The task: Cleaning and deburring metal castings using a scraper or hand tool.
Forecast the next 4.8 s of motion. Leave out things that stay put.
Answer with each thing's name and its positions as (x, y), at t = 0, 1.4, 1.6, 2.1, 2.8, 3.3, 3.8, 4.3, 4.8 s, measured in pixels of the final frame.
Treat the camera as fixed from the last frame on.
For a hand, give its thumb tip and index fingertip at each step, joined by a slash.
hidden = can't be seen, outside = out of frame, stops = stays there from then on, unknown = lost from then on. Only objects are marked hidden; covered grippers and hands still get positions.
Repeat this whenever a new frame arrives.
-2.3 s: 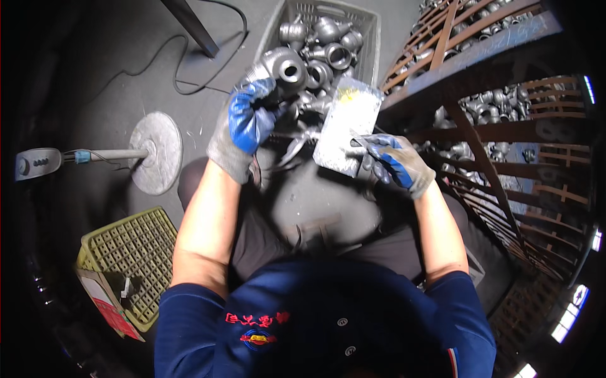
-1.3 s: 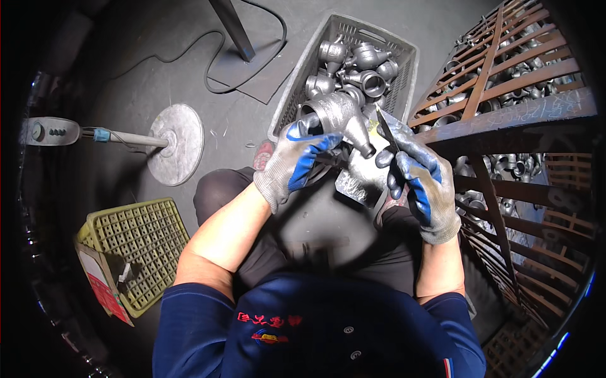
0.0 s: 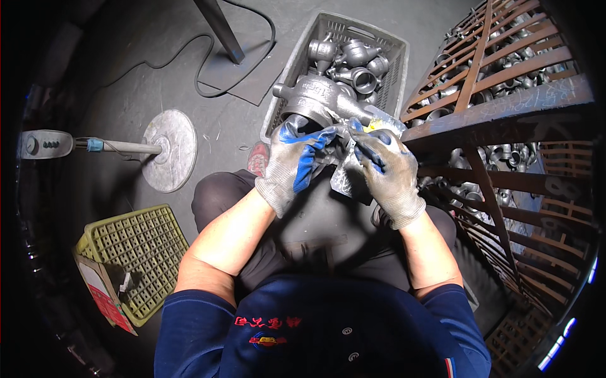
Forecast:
silver metal valve casting: (317, 101) (315, 102) (315, 102) (315, 104) (334, 134) (340, 131) (335, 139) (341, 133) (349, 131)
flat metal scraper blade: (345, 127) (345, 124) (344, 124) (341, 129) (384, 106) (385, 105) (384, 102) (395, 96) (400, 91)
left hand: (329, 130)/(330, 118) (329, 130)/(332, 114) (331, 135)/(331, 118) (331, 135)/(334, 117) (327, 116)/(328, 108) (330, 137)/(335, 128) (330, 123)/(336, 114) (336, 137)/(340, 119) (327, 156)/(338, 132)
right hand: (365, 158)/(359, 135) (362, 151)/(357, 130) (361, 151)/(357, 131) (356, 149)/(352, 126) (387, 128)/(375, 123) (386, 129)/(375, 121) (383, 126)/(376, 122) (390, 120)/(382, 108) (396, 111)/(388, 102)

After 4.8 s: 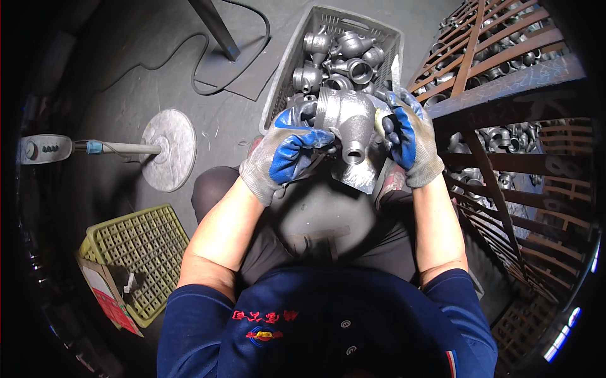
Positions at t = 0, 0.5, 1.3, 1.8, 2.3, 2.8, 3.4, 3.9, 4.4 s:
silver metal valve casting: (347, 118) (342, 124) (338, 101) (329, 96) (332, 99) (343, 109) (342, 95) (361, 98) hidden
flat metal scraper blade: (396, 77) (378, 80) (393, 84) (391, 79) (396, 82) (404, 77) (404, 82) (426, 86) hidden
left hand: (327, 143)/(337, 119) (317, 140)/(327, 95) (304, 98)/(310, 73) (295, 111)/(300, 85) (283, 76)/(304, 74) (293, 81)/(308, 90) (293, 79)/(312, 86) (312, 72)/(327, 80) unknown
right hand: (393, 97)/(384, 89) (374, 97)/(359, 90) (381, 94)/(374, 90) (385, 94)/(368, 97) (379, 108)/(369, 104) (390, 93)/(376, 98) (392, 94)/(380, 104) (420, 100)/(399, 105) (361, 140)/(357, 145)

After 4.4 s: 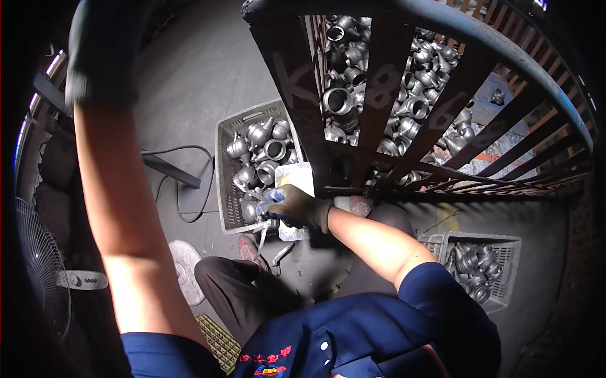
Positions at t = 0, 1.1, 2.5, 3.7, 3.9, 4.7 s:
silver metal valve casting: hidden (279, 192) (229, 182) (225, 195) (222, 194) (219, 198)
flat metal scraper blade: hidden (274, 155) (249, 150) (243, 145) (240, 165) (231, 189)
left hand: outside (277, 197)/(271, 185) (216, 203)/(207, 187) (198, 190)/(218, 175) (195, 190)/(216, 170) (193, 195)/(217, 177)
right hand: (266, 206)/(275, 209) (282, 171)/(278, 172) (250, 166)/(248, 166) (236, 171)/(234, 161) (238, 193)/(236, 175) (255, 198)/(236, 185)

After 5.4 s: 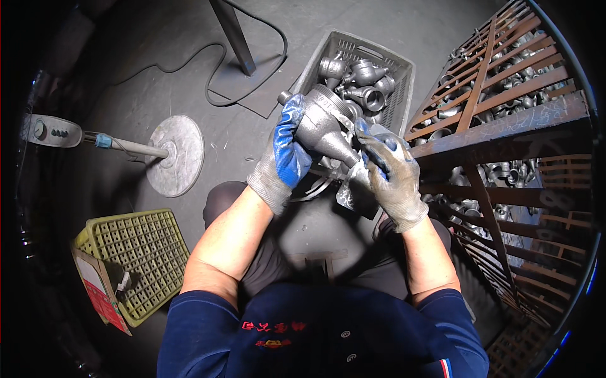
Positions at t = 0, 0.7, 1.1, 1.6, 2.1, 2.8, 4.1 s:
silver metal valve casting: (323, 124) (324, 122) (324, 123) (343, 135) (339, 134) (321, 110) (324, 122)
flat metal scraper blade: (349, 127) (351, 128) (354, 130) (375, 115) (377, 116) (379, 119) (383, 111)
left hand: (291, 98)/(320, 97) (299, 99)/(319, 98) (299, 98)/(320, 96) (326, 118)/(340, 107) (317, 108)/(342, 107) (290, 96)/(297, 81) (287, 85)/(296, 97)
right hand: (370, 162)/(364, 138) (375, 159)/(369, 136) (375, 158)/(369, 136) (358, 139)/(362, 136) (354, 141)/(354, 132) (357, 145)/(351, 132) (374, 126)/(359, 135)

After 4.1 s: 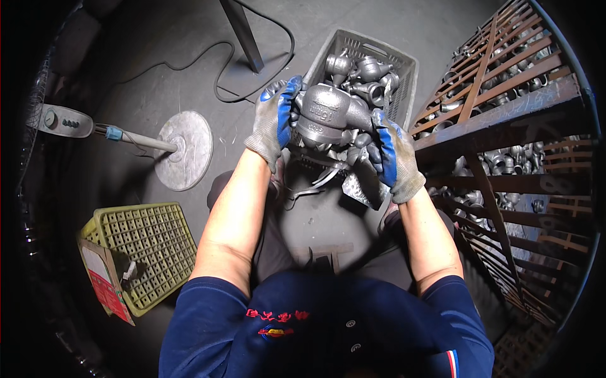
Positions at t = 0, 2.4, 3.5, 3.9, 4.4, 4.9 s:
silver metal valve casting: (373, 94) (373, 94) (358, 84) (343, 109) (352, 103) (346, 105)
flat metal scraper blade: (386, 102) (400, 158) (419, 127) (403, 98) (400, 98) (397, 99)
right hand: (378, 117)/(364, 125) (399, 157)/(394, 147) (408, 145)/(398, 135) (381, 120)/(379, 103) (394, 111)/(379, 110) (387, 113)/(377, 110)

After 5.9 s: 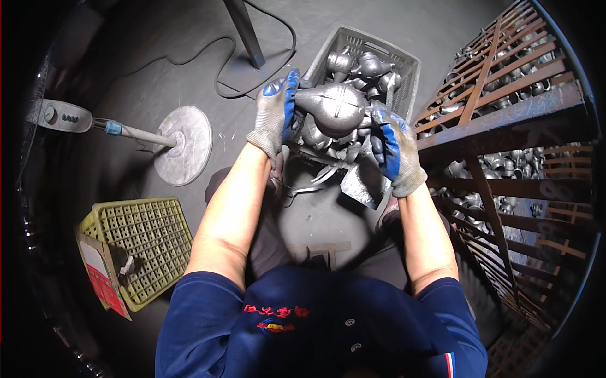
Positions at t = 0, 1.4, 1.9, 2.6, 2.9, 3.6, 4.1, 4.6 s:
silver metal valve casting: (336, 108) (323, 111) (324, 112) (326, 114) (330, 116) (336, 120) (338, 107) (300, 82)
flat metal scraper blade: (389, 98) (369, 103) (344, 126) (346, 129) (355, 121) (342, 135) (410, 106) (385, 117)
left hand: (296, 70)/(309, 83) (337, 143)/(320, 81) unknown
right hand: (379, 113)/(368, 112) (375, 137)/(376, 111) (368, 154)/(360, 130) (369, 156)/(361, 134) (360, 152)/(360, 122) (353, 153)/(351, 130) (398, 122)/(385, 119) (374, 138)/(368, 134)

